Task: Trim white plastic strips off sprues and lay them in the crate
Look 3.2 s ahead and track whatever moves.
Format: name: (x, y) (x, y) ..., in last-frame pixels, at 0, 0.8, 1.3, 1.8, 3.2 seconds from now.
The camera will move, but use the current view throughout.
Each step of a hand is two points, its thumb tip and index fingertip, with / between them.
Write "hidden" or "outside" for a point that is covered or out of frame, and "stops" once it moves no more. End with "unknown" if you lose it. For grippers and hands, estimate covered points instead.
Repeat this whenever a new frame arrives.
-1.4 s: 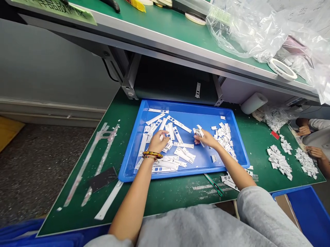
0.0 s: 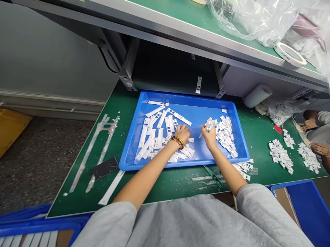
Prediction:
bundle of white plastic strips: (210, 125) (205, 126) (202, 127) (193, 133) (191, 188)
left hand: (188, 141)/(192, 139) (187, 135)/(189, 134) (186, 142)/(187, 139) (189, 136)/(185, 132) (191, 189)/(194, 176)
right hand: (201, 126)/(204, 126) (196, 126)/(197, 125) (194, 130)/(194, 129) (190, 136)/(190, 133) (177, 190)/(178, 186)

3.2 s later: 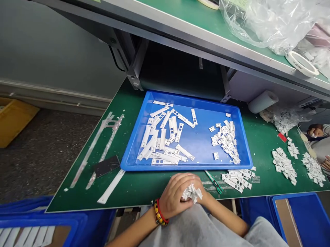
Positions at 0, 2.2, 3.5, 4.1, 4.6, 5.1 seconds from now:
bundle of white plastic strips: (191, 193) (178, 188) (170, 208) (170, 207) (172, 207) (169, 206)
green utility knife: (214, 183) (210, 179) (202, 195) (200, 193) (198, 198) (200, 189)
white plastic strip: hidden hidden (185, 204) (183, 205) (185, 203) (182, 197)
left hand: (192, 195)/(196, 182) (182, 189)/(180, 184) (183, 209)/(179, 201) (181, 218)/(175, 208) (180, 211)/(176, 201) (177, 209)/(172, 203)
right hand: (177, 193)/(178, 190) (211, 181)/(211, 180) (209, 201)/(196, 198) (208, 194)/(196, 193) (200, 200)/(192, 196) (200, 191)/(191, 182)

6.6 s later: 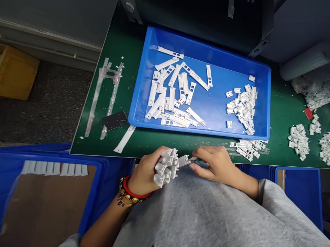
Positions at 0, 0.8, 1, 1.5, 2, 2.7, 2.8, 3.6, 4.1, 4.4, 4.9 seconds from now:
bundle of white plastic strips: (167, 167) (169, 162) (172, 160) (175, 159) (175, 160) (174, 152) (172, 152) (164, 154) (168, 161) (172, 154) (183, 152)
green utility knife: (199, 159) (204, 156) (204, 156) (204, 156) (203, 157) (208, 146) (207, 144) (203, 151) (205, 151) (203, 147) (201, 147)
white plastic strip: (183, 161) (189, 158) (192, 160) (192, 156) (192, 156) (193, 150) (194, 149) (204, 139) stops
white plastic strip with square holes: hidden hidden hidden hidden hidden hidden hidden (182, 157) (188, 159) (189, 165) (187, 171)
left hand: (169, 169)/(172, 158) (180, 163)/(180, 156) (186, 167)/(183, 159) (186, 161)/(184, 153) (186, 160)/(184, 154) (185, 157)/(182, 148) (184, 156)/(182, 147) (183, 156)/(180, 151) (185, 160)/(183, 154) (189, 159)/(188, 152) (189, 157)/(188, 154)
right hand: (191, 165)/(193, 161) (191, 162)/(188, 159) (193, 162)/(188, 162) (195, 163)/(198, 160) (195, 161)/(201, 161) (198, 148)/(197, 145) (199, 145)/(198, 142) (195, 154)/(190, 150) (198, 159)/(189, 145) (194, 153)/(187, 143) (192, 153)/(190, 149)

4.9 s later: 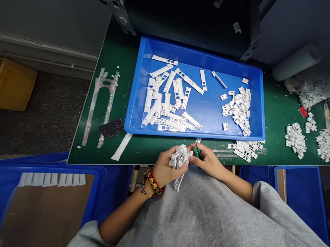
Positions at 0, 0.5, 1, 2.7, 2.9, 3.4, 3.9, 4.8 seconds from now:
bundle of white plastic strips: (179, 157) (181, 153) (175, 156) hidden (178, 167) (176, 167) (177, 167) (178, 171)
green utility knife: (197, 152) (201, 149) (249, 149) (205, 157) (205, 154) (201, 158) (203, 156) (201, 161)
white plastic strip with square holes: (180, 177) (186, 171) (236, 144) (232, 142) stops
left hand: (185, 161)/(184, 159) (191, 156)/(186, 157) (186, 158)/(191, 151) unknown
right hand: (188, 158)/(186, 154) (194, 154)/(192, 154) (247, 149)/(245, 144) (196, 160)/(187, 153) (204, 162)/(192, 151) (204, 161)/(193, 157) (206, 155)/(197, 157) (192, 164)/(199, 166)

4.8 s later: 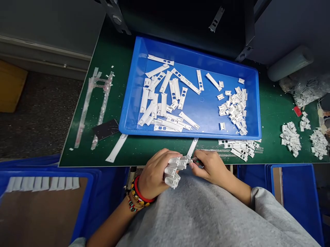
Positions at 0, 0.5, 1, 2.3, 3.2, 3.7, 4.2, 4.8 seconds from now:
bundle of white plastic strips: (174, 172) (175, 175) (161, 169) (161, 159) (164, 157) (162, 161) (164, 178) (166, 181)
green utility knife: (197, 161) (197, 164) (194, 165) (198, 169) (197, 153) (197, 153) (196, 159) (196, 163)
white plastic strip: (186, 160) (187, 161) (173, 182) (171, 169) (182, 150) stops
left hand: (179, 165)/(183, 159) (179, 169)/(182, 163) (180, 179)/(177, 174) (174, 168)/(175, 169) (178, 163)/(173, 157) (183, 172)/(176, 164) (181, 168)/(178, 163) (177, 170)/(178, 164)
right hand: (188, 164)/(196, 166) (189, 168)/(199, 171) (185, 172)/(194, 173) (188, 177)/(201, 175) (191, 154)/(190, 154) (185, 158)/(180, 158) (200, 162)/(189, 163) (193, 169)/(185, 168)

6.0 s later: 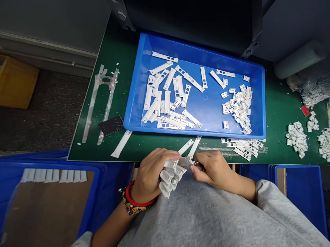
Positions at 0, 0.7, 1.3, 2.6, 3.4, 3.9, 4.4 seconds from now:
bundle of white plastic strips: (171, 177) (163, 174) (155, 170) (154, 158) (154, 166) (154, 168) (156, 168)
green utility knife: (199, 165) (199, 161) (197, 169) hidden (201, 149) (194, 161) (195, 165)
white plastic strip: (186, 163) (178, 174) (169, 188) (174, 138) stops
white plastic strip: hidden hidden hidden (175, 157) (178, 167) (180, 167) (181, 165)
right hand: (189, 167)/(199, 173) (189, 169)/(204, 168) (184, 179)/(193, 181) (192, 153)/(185, 156) (188, 164)/(183, 165) (195, 163)/(191, 167) (189, 169)/(195, 172)

